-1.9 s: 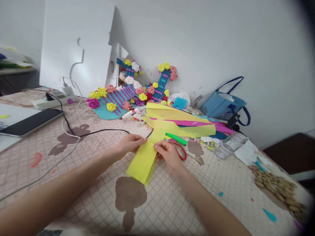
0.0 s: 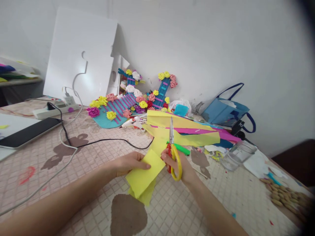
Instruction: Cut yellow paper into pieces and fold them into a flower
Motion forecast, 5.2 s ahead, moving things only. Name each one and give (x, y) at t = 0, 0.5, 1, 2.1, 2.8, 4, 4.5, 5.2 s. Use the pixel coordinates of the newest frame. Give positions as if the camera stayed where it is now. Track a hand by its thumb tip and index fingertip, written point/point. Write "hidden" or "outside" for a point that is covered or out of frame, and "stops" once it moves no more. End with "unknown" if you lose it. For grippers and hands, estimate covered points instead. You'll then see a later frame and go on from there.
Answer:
red and yellow scissors: (172, 148) (162, 154) (171, 149) (165, 151) (170, 155) (164, 163) (157, 174) (156, 174)
small folded yellow paper: (146, 172) (139, 179) (144, 171) (145, 176) (138, 153) (135, 152) (130, 148) (131, 151)
left hand: (151, 169)/(154, 171) (155, 157)/(150, 162) (152, 167)/(152, 169) (152, 173)/(150, 173) (143, 151)/(145, 152) (139, 152)/(143, 150) (135, 144)/(138, 144) (135, 150)/(140, 146)
right hand: (161, 155)/(164, 157) (153, 165)/(156, 161) (159, 156)/(161, 154) (155, 161)/(156, 157) (171, 154)/(158, 158) (166, 161)/(152, 164) (168, 164)/(148, 193) (167, 160)/(149, 193)

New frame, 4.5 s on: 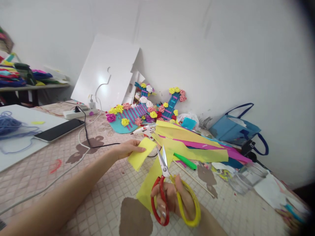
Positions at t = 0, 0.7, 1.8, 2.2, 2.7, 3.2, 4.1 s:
small folded yellow paper: (141, 153) (142, 156) (141, 160) (139, 161) (138, 160) (137, 159) (138, 163)
left hand: (147, 151)/(148, 151) (146, 156)/(150, 154) (145, 164)/(149, 161) (143, 165)/(147, 161) (143, 163)/(146, 160) (140, 163)/(144, 160) (142, 168)/(146, 164)
right hand: (177, 174)/(157, 199) (175, 170)/(158, 199) (172, 173)/(156, 202) (173, 174)/(152, 200) (174, 173)/(160, 202) (172, 175)/(163, 202) (173, 174)/(159, 203)

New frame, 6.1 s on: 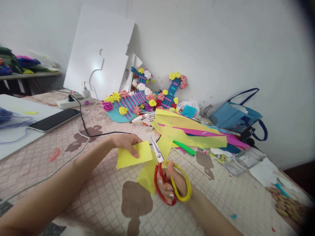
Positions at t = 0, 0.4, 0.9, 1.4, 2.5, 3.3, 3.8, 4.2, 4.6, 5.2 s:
red and yellow scissors: (163, 167) (181, 151) (181, 150) (181, 149) (174, 154) hidden hidden hidden hidden (179, 154)
small folded yellow paper: (134, 155) (136, 137) (135, 140) stops
long yellow paper strip: (150, 170) (150, 170) (156, 165) (164, 153) (166, 144) (174, 153) (173, 158) (169, 165) (165, 165) (159, 170)
left hand: (137, 160)/(143, 156) (144, 135)/(141, 133) (160, 169)/(164, 159) (159, 158)/(161, 158) (158, 153)/(164, 150) (165, 167)/(165, 143) (167, 170)/(168, 167) (167, 169)/(168, 174) (158, 150)/(166, 163) (163, 161)/(164, 166)
right hand: (170, 160)/(161, 182) (177, 152)/(183, 155) (180, 152)/(185, 152) (181, 152)/(185, 152) (173, 159)/(174, 154) (172, 153)/(168, 152) (175, 150)/(174, 148) (178, 149)/(177, 145) (172, 158)/(167, 151) (171, 161)/(164, 149)

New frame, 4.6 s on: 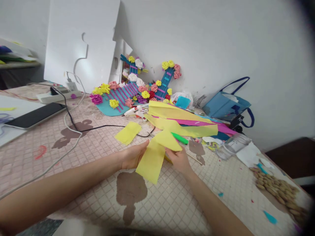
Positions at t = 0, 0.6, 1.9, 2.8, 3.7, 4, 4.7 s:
long yellow paper strip: (156, 155) (150, 160) (153, 168) (158, 161) (155, 151) (152, 145) (152, 145)
left hand: (151, 141)/(160, 153) (156, 151)/(157, 156) (156, 146)/(151, 150) (159, 159)/(158, 161) (157, 153)/(155, 156) (153, 147)/(153, 149) (153, 146)/(152, 148)
right hand: (164, 147)/(160, 142) (165, 151)/(157, 140) (162, 150)/(156, 147) (163, 145)/(163, 147) (158, 151)/(156, 147) (154, 156)/(155, 157) (153, 159)/(154, 156)

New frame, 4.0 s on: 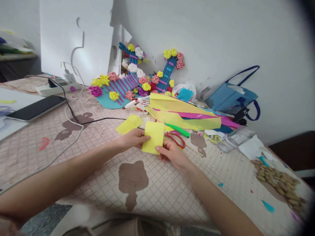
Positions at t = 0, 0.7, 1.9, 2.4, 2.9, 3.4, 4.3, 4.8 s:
long yellow paper strip: (153, 138) (153, 138) (155, 146) (153, 150) (152, 160) (153, 161) (150, 154) (146, 152)
left hand: (154, 139)/(154, 142) (154, 138)/(153, 140) (155, 148)/(151, 150) (154, 151)/(146, 154) (153, 160)/(149, 164) (153, 161)/(152, 164) (149, 154)/(149, 157) (145, 151)/(147, 154)
right hand: (155, 148)/(156, 149) (154, 150)/(155, 148) (162, 140)/(160, 136) (165, 137)/(165, 140) (160, 150)/(159, 147) (161, 141)/(161, 143) (161, 143)/(160, 145) (159, 147)/(159, 149)

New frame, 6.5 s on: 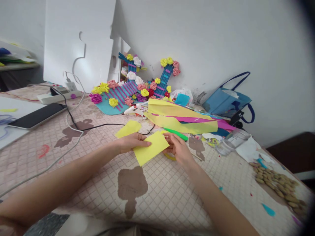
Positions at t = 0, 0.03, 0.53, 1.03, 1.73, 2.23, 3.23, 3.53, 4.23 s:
red and yellow scissors: (170, 151) (170, 151) (170, 151) (170, 151) (170, 151) (170, 151) (170, 151) (170, 151) (167, 144)
long yellow paper strip: (151, 148) (151, 148) (151, 152) (145, 150) (139, 160) (139, 160) (144, 154) (145, 156) (144, 141)
left hand: (152, 145)/(153, 148) (152, 145)/(153, 147) (154, 137)/(159, 147) (153, 144)/(153, 148) (156, 146)/(152, 148) (155, 145)/(152, 147) (153, 150)/(151, 151) (153, 154)/(150, 154) (148, 141)/(148, 142)
right hand: (169, 136)/(165, 135) (169, 136)/(166, 133) (159, 146)/(162, 148) (158, 146)/(160, 149) (154, 149)/(156, 153) (153, 150)/(156, 153) (161, 142)/(161, 146) (159, 145)/(159, 147) (167, 149)/(170, 143)

